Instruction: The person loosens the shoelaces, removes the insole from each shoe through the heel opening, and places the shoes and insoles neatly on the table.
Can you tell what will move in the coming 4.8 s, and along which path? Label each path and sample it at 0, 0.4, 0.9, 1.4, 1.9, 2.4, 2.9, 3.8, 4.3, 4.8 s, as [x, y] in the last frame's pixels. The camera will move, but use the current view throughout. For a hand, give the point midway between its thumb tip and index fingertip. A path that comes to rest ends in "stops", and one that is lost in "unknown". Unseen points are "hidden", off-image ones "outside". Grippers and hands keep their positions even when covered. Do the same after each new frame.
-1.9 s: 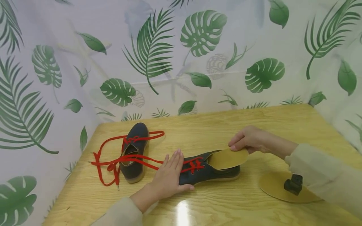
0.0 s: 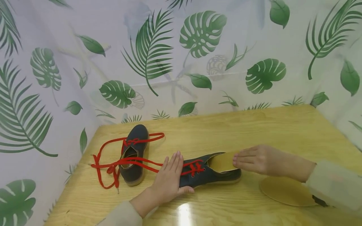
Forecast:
tan insole: [222, 162] [225, 160] [230, 158] [237, 156] [242, 154] [252, 152] [273, 149] [293, 159] stops
right hand: [239, 159] [246, 154] [256, 151] [267, 150] [273, 146] [284, 144] [297, 147] [318, 158] unknown

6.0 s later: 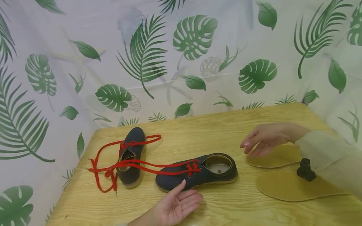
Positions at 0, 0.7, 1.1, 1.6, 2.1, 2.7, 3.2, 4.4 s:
navy shoe with red laces: [197, 172] [197, 172] [197, 173] [193, 171] [188, 168] [182, 164] [176, 159] [163, 150]
left hand: [197, 180] [212, 175] [215, 173] [205, 172] [196, 171] [182, 166] [175, 161] [160, 151]
right hand: [244, 144] [220, 149] [220, 153] [218, 160] [210, 164] [201, 162] [193, 159] [177, 151]

